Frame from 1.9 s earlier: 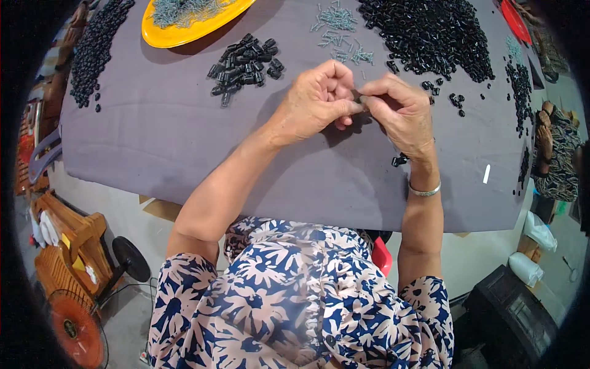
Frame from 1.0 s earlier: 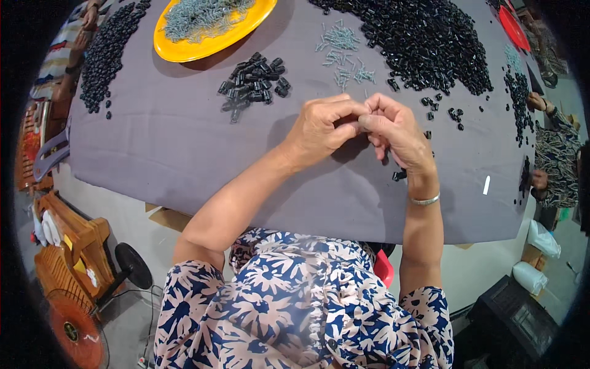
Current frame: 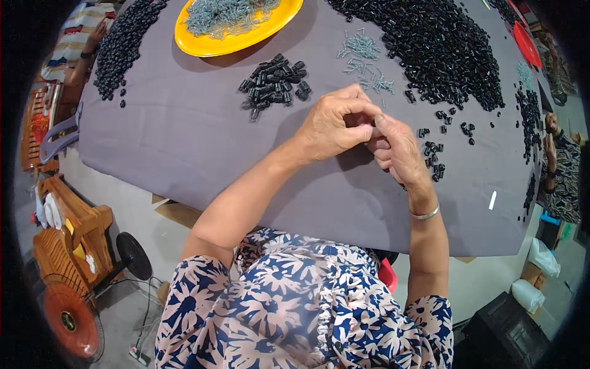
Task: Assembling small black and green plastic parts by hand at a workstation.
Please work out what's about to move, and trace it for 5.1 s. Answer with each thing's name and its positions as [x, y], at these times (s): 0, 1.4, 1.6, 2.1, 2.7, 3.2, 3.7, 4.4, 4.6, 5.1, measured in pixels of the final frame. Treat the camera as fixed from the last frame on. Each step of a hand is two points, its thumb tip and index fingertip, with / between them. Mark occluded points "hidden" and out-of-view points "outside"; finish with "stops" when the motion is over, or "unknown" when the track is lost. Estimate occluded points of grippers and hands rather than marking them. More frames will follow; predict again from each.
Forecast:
small black plastic insert: hidden hidden hidden hidden hidden hidden hidden [401, 119] [371, 112] [362, 96]
left hand: [367, 126]/[379, 119] [369, 134]/[360, 103] [352, 107]/[339, 67] [323, 123]/[314, 108] [368, 131]/[365, 129] [366, 123]/[363, 120] [361, 114]/[357, 113] [360, 113]/[359, 108] [367, 110]/[369, 104] [360, 97]/[364, 93]
right hand: [377, 114]/[363, 127] [351, 144]/[334, 150] [348, 136]/[336, 144] [313, 87]/[324, 89] [426, 133]/[427, 128] [435, 124]/[435, 121] [442, 125]/[439, 124] [405, 126]/[407, 123] [371, 114]/[373, 110] [393, 97]/[397, 97]

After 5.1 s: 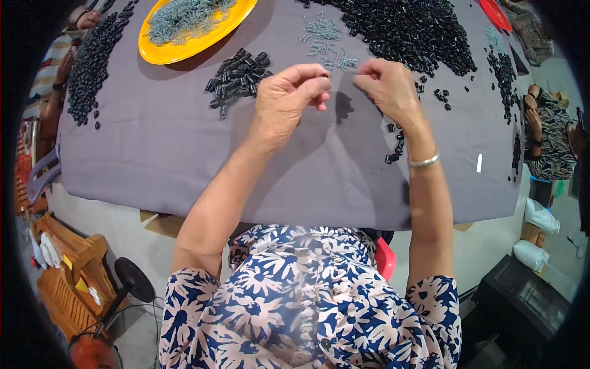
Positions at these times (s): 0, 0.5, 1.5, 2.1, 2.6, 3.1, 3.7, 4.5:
small black plastic insert: [325, 77] [333, 88] [333, 91] [335, 90] [340, 100] stops
thin green plastic pin: hidden [344, 83] [334, 84] [338, 85] [345, 103] [345, 102] [344, 99] [339, 100]
left hand: [323, 78]/[328, 74] [331, 92]/[335, 84] [332, 94]/[336, 88] [334, 94]/[337, 87] [335, 97]/[341, 98] [336, 96]/[342, 97] [336, 96]/[343, 100] [334, 101]/[341, 103]
right hand: [359, 75]/[363, 75] [344, 83]/[344, 85] [338, 82]/[340, 84] [340, 80]/[343, 81] [348, 90]/[350, 92] [349, 90]/[350, 92] [350, 93]/[351, 93] [346, 96]/[347, 96]

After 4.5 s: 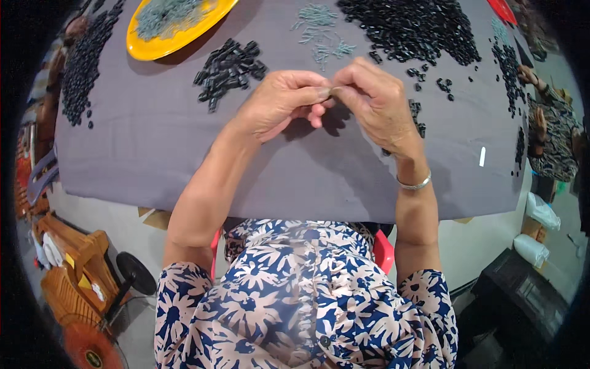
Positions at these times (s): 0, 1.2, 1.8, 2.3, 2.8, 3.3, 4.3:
thin green plastic pin: [333, 89] [326, 83] [336, 101] [337, 91] [337, 81] hidden hidden
left hand: [327, 91]/[335, 92] [319, 89]/[324, 86] [325, 105]/[327, 106] [332, 93]/[336, 90] [327, 88]/[330, 84] [331, 92]/[334, 85] [333, 116]/[344, 88]
right hand: [340, 85]/[341, 84] [430, 109]/[430, 106] [406, 101]/[410, 97] [412, 89]/[413, 87] [355, 79]/[351, 72] [348, 81]/[347, 76] [348, 110]/[346, 106]

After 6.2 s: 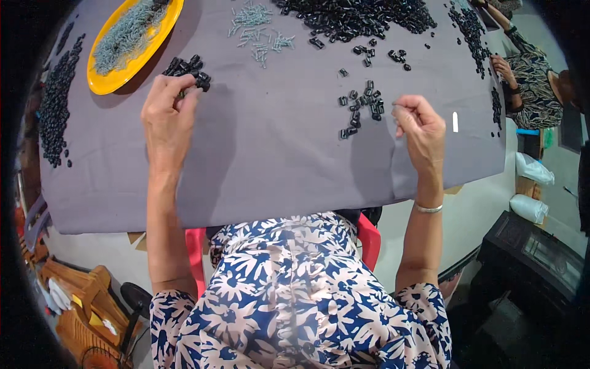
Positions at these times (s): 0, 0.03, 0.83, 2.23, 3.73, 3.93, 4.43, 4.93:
small black plastic insert: hidden hidden hidden hidden hidden hidden [279, 70] [283, 82]
thin green plastic pin: hidden hidden hidden hidden hidden hidden [283, 68] [287, 80]
left hand: [197, 91]/[197, 82] [197, 89]/[197, 80] [296, 102]/[297, 94] [282, 93]/[284, 87] [270, 91]/[273, 87] [269, 103]/[273, 99] [277, 77]/[281, 70] [281, 89]/[283, 81]
right hand: [396, 105]/[394, 104] [394, 107]/[393, 104] [345, 78]/[345, 71] [300, 53]/[304, 54] [283, 78]/[286, 74] [284, 90]/[291, 90] [304, 48]/[302, 49] [379, 86]/[377, 87]

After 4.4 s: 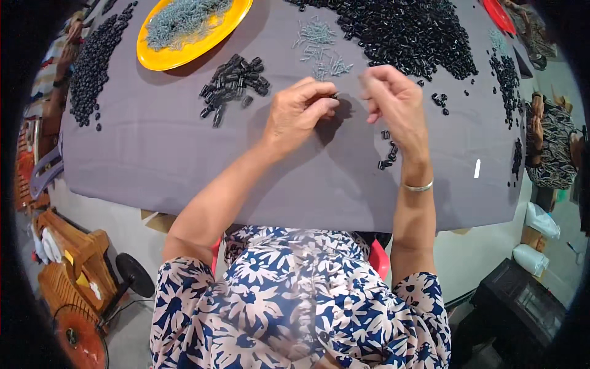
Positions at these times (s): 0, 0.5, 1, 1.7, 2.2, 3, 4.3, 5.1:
small black plastic insert: [334, 96] [336, 108] [339, 113] [334, 115] [334, 114] hidden [339, 104] hidden
thin green plastic pin: [337, 94] [340, 107] [343, 112] [338, 115] [338, 114] hidden [343, 104] hidden
glossy black plastic cap: hidden hidden hidden hidden [361, 111] [368, 91] [346, 100] [339, 115]
left hand: [330, 101]/[335, 96] [332, 114]/[336, 108] [335, 118]/[337, 112] [330, 120]/[332, 113] [329, 120]/[332, 112] [330, 117]/[334, 109] [332, 113]/[337, 102] [335, 121]/[340, 85]
right hand: [362, 81]/[359, 80] [419, 129]/[416, 129] [392, 142]/[397, 135] [384, 147]/[387, 138] [365, 116]/[366, 110] [372, 94]/[372, 87] [354, 99]/[352, 93] [352, 114]/[345, 111]

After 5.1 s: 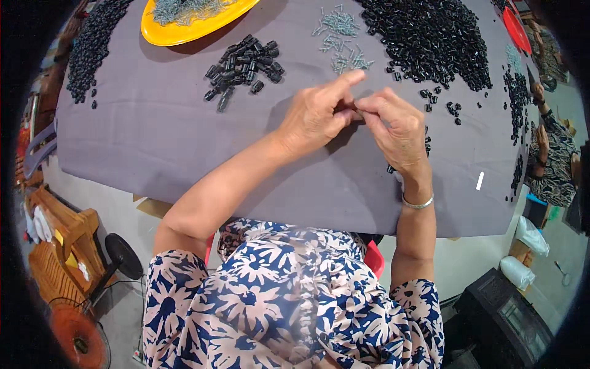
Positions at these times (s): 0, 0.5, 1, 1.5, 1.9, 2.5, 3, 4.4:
small black plastic insert: hidden hidden hidden hidden hidden hidden [403, 142] [323, 71]
left hand: [349, 114]/[359, 77] [345, 113]/[362, 74] [346, 117]/[360, 74] [344, 110]/[355, 77] [264, 84]/[265, 78] [337, 114]/[339, 108] unknown
right hand: [368, 108]/[361, 104] [359, 115]/[358, 112] [354, 107]/[364, 115] [354, 99]/[359, 106] [444, 145]/[439, 143] [420, 146]/[416, 141] [414, 146]/[411, 140] [363, 75]/[358, 77]

